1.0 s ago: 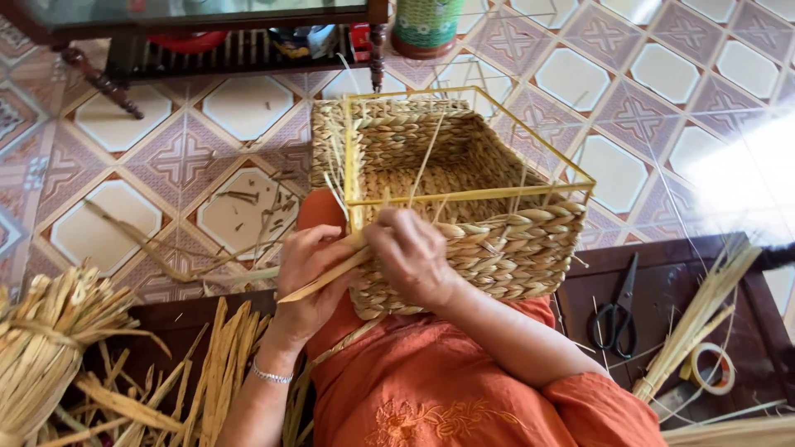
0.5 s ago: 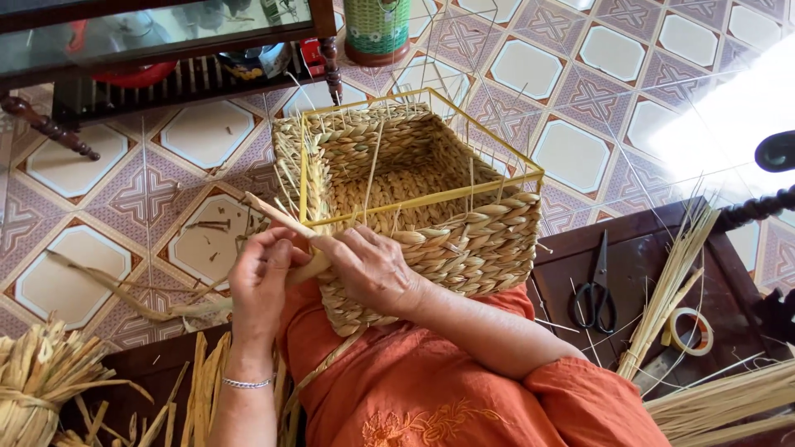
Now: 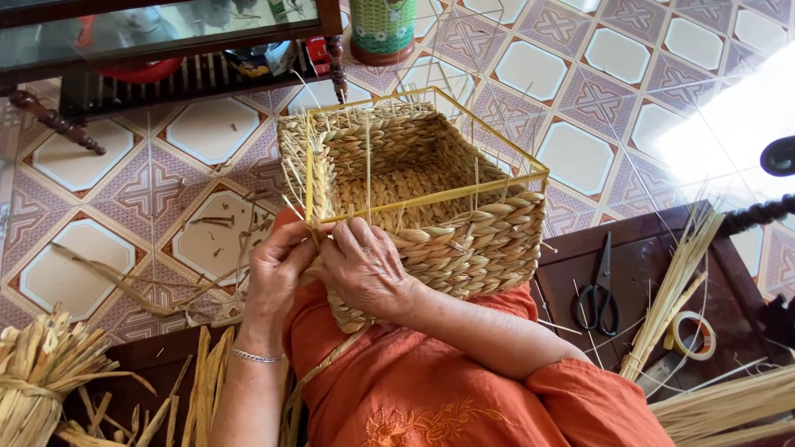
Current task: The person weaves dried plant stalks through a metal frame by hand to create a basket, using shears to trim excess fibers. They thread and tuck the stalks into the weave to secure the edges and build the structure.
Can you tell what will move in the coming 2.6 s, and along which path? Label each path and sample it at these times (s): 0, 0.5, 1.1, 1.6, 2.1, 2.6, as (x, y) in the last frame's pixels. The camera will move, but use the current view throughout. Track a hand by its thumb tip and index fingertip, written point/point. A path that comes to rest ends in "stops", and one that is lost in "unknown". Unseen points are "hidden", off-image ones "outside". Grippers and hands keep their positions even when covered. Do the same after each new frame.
woven basket with yellow metal frame: (420, 201) (399, 215) (390, 211) (367, 209) (366, 211) (379, 203)
long brown dried stalk: hidden hidden hidden (186, 391) (164, 354) (153, 349)
wide pale dried stalk: (311, 255) (291, 281) (282, 294) (264, 332) (248, 342) (227, 400)
short tan dried stalk: (311, 230) (299, 259) (271, 260) (274, 261) (272, 267) (279, 257)
left hand: (314, 242)/(321, 223) (258, 245)/(284, 248) (248, 292)/(266, 279) (189, 343)/(186, 344) (171, 332)/(161, 335) (280, 264)/(266, 252)
right hand: (315, 274)/(318, 238) (329, 260)/(319, 253) (312, 257)/(310, 241) (301, 252)/(311, 245) (308, 249)/(309, 245) (312, 250)/(313, 238)

